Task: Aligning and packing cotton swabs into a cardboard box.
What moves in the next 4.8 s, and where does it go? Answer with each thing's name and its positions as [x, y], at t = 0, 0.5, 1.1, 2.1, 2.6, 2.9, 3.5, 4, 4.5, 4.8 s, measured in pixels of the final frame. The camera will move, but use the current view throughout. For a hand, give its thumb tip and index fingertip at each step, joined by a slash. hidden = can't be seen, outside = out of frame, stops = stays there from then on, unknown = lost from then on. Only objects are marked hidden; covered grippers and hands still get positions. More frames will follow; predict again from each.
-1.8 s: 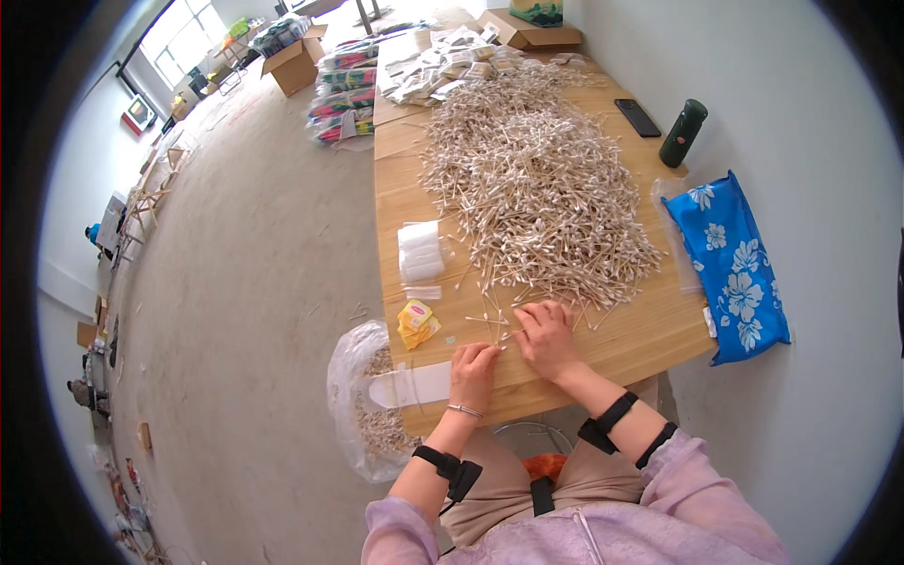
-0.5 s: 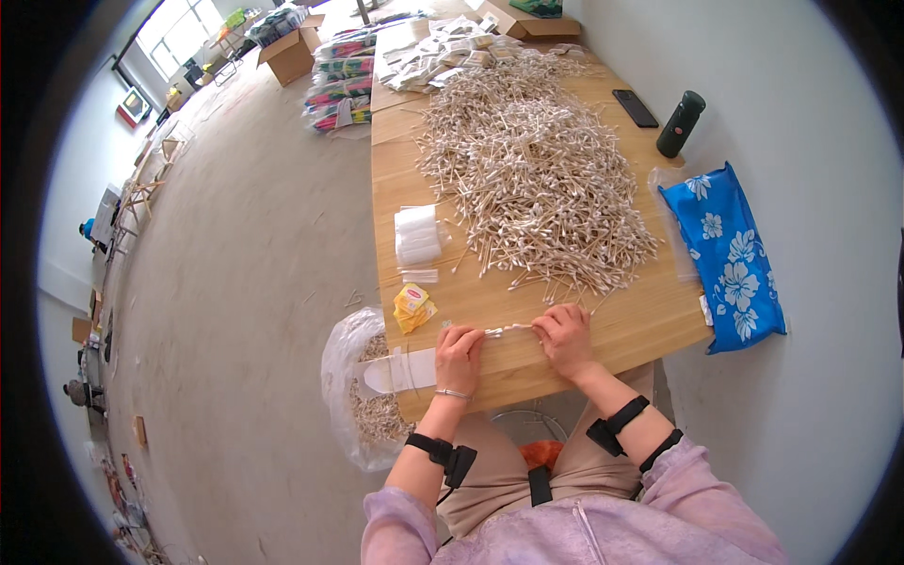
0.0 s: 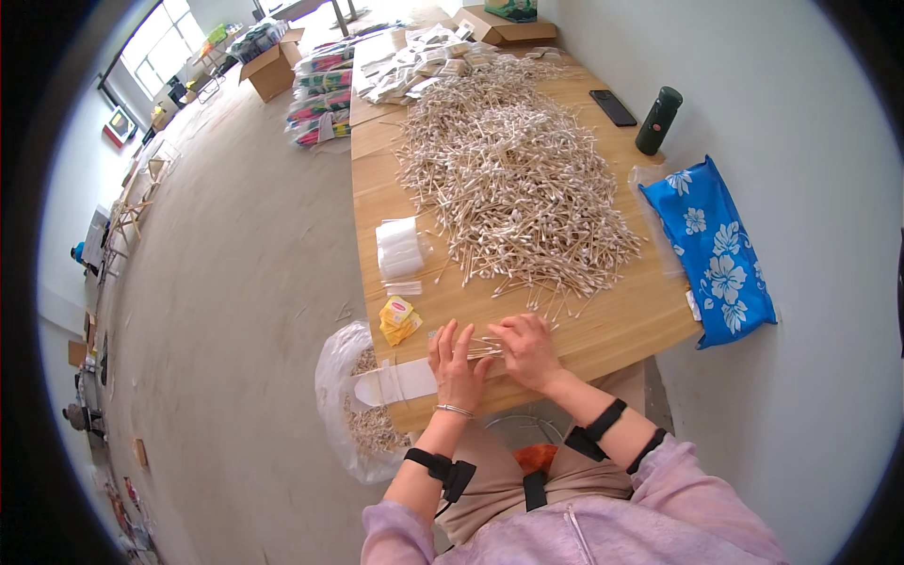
left hand: [484, 354]/[473, 331] [488, 360]/[483, 342] [487, 360]/[481, 341] [481, 336]/[474, 326] [494, 305]/[491, 303] [439, 324]/[435, 325] [380, 502]/[370, 487] [467, 381]/[464, 365] [484, 365]/[485, 355] [483, 364]/[481, 348]
right hand: [503, 343]/[498, 331] [532, 319]/[533, 315] [541, 301]/[536, 296] [531, 299]/[527, 292] [527, 303]/[526, 296] [528, 304]/[525, 295] [523, 321]/[517, 309] [529, 319]/[528, 311] [510, 337]/[509, 334] [506, 344]/[507, 340]

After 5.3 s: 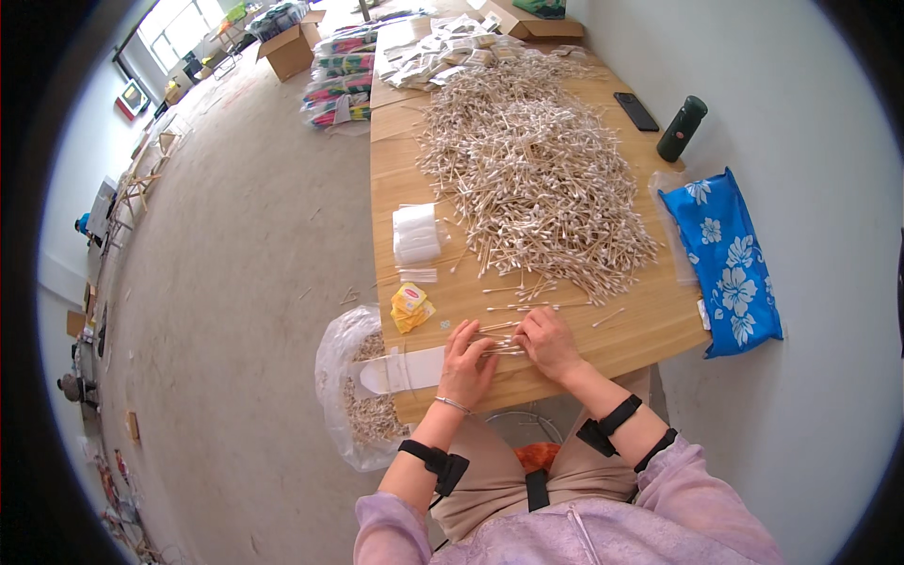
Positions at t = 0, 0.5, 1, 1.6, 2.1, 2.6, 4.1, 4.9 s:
small bunch of cotton swabs: [503, 343] [504, 344] [502, 345] [504, 344] [502, 346] [511, 345] [475, 353] [497, 353]
left hand: [493, 357]/[491, 341] [493, 357]/[492, 339] [494, 356]/[492, 335] [495, 357]/[492, 335] [495, 357]/[491, 333] [506, 352]/[507, 330] [359, 417]/[359, 425] [480, 367]/[480, 342]
right hand: [518, 337]/[522, 333] [522, 340]/[525, 337] [547, 365]/[554, 365] [520, 324]/[522, 319] [534, 343]/[538, 341] [544, 317]/[547, 320] [486, 340]/[486, 339] [518, 330]/[513, 326]

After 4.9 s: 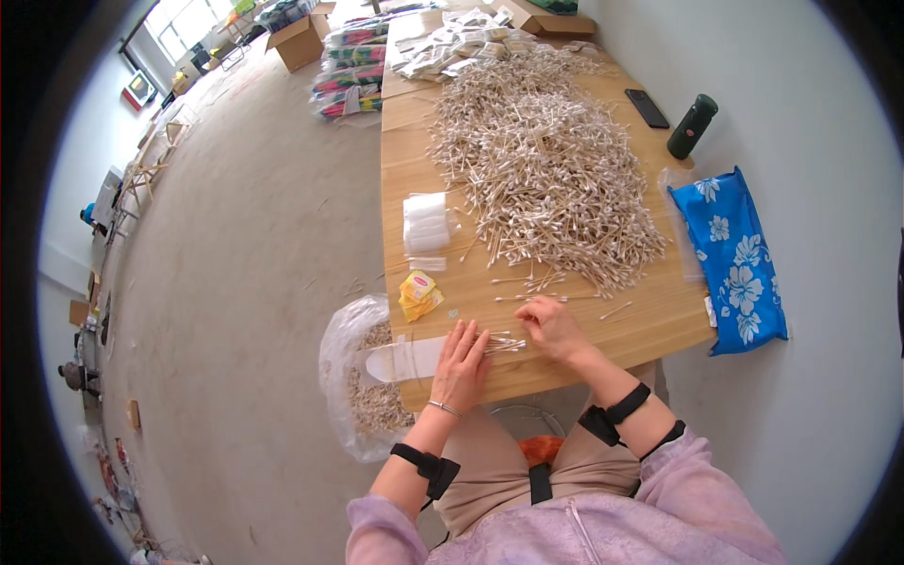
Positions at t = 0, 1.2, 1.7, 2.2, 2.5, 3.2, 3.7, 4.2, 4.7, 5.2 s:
small bunch of cotton swabs: [503, 343] [496, 342] [496, 342] [496, 342] [496, 342] [496, 342] [479, 336] [498, 352] stops
left hand: [485, 358]/[486, 332] [467, 340]/[459, 320] [485, 334]/[483, 327] [492, 338]/[490, 333] [481, 332]/[483, 329] [483, 337]/[476, 332] [495, 360]/[494, 351] [500, 336]/[499, 331] [483, 327]/[482, 322] [487, 332]/[485, 328]
right hand: [524, 321]/[519, 318] [502, 313]/[501, 310] [500, 335]/[501, 337] [497, 345]/[499, 351] [496, 346]/[497, 351] [505, 303]/[507, 306] [494, 326]/[499, 320] [502, 305]/[498, 304] [502, 325]/[505, 341] [500, 331]/[499, 351]

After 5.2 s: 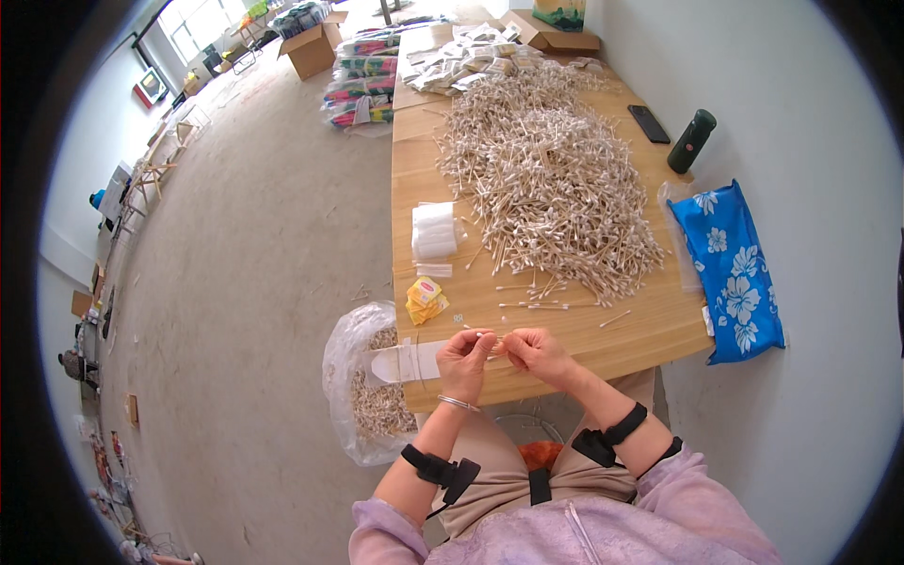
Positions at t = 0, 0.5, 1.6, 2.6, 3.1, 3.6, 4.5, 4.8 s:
left hand: [490, 336]/[489, 332] [498, 357]/[490, 331] [480, 333]/[479, 318] [507, 332]/[494, 301] [507, 354]/[499, 326] [498, 321]/[496, 319] [354, 408]/[344, 403] [405, 376]/[383, 357]
right hand: [503, 335]/[502, 355] [517, 323]/[517, 311] [538, 319]/[535, 305] [559, 297]/[557, 288] [519, 317]/[518, 316] [546, 297]/[546, 289] [515, 309]/[514, 289] [487, 390]/[496, 340]

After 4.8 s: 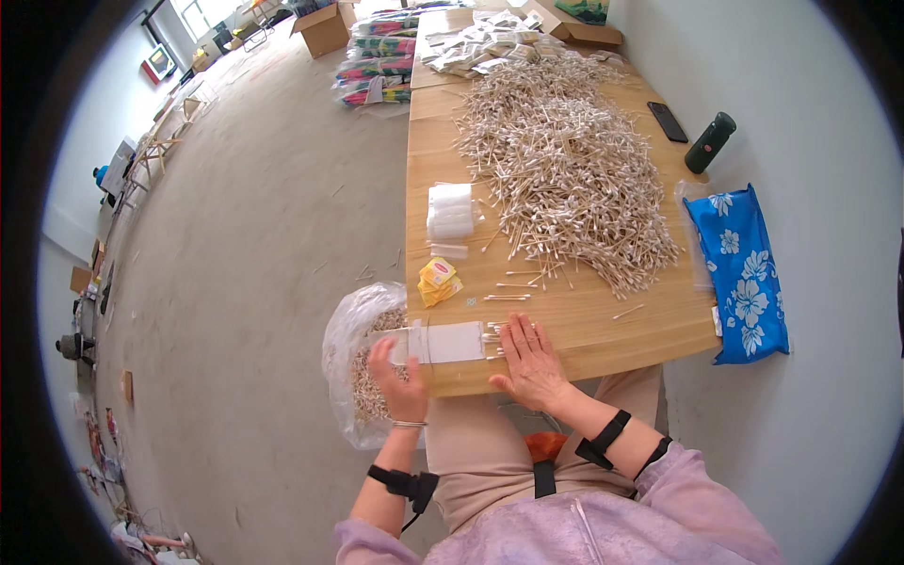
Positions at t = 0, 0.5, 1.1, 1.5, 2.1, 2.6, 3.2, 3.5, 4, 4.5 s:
left hand: [410, 361]/[389, 341] [468, 325]/[461, 304] [460, 321]/[460, 301] [454, 319]/[456, 300] [456, 321]/[464, 302] [448, 320]/[463, 301] [447, 322]/[456, 303] unknown
right hand: [493, 379]/[506, 328] [514, 354]/[533, 301] [523, 332]/[541, 296] [503, 333]/[500, 314] [503, 332]/[509, 300] [484, 383]/[491, 324] [504, 334]/[507, 300] [504, 335]/[499, 311] [506, 324]/[503, 301] [486, 379]/[504, 324]

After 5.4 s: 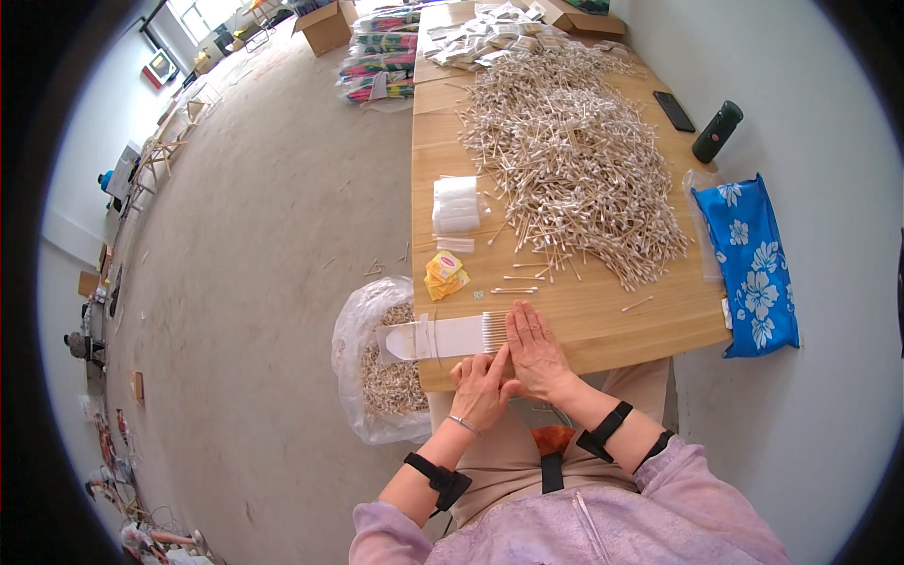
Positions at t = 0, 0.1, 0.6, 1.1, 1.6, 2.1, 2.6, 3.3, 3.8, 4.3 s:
left hand: [516, 381]/[505, 346] [516, 383]/[505, 345] [518, 378]/[502, 339] [520, 371]/[501, 334] [519, 363]/[498, 327] [504, 357]/[497, 323] [497, 360]/[495, 318] [499, 348]/[493, 319] [484, 304]/[482, 295] [458, 324]/[463, 304]
right hand: [507, 369]/[513, 313] [508, 369]/[512, 313] [505, 369]/[512, 313] [505, 368]/[512, 313] [506, 363]/[512, 313] [501, 368]/[512, 314] [501, 369]/[512, 314] [494, 376]/[513, 312] [485, 384]/[512, 315] [483, 377]/[501, 323]

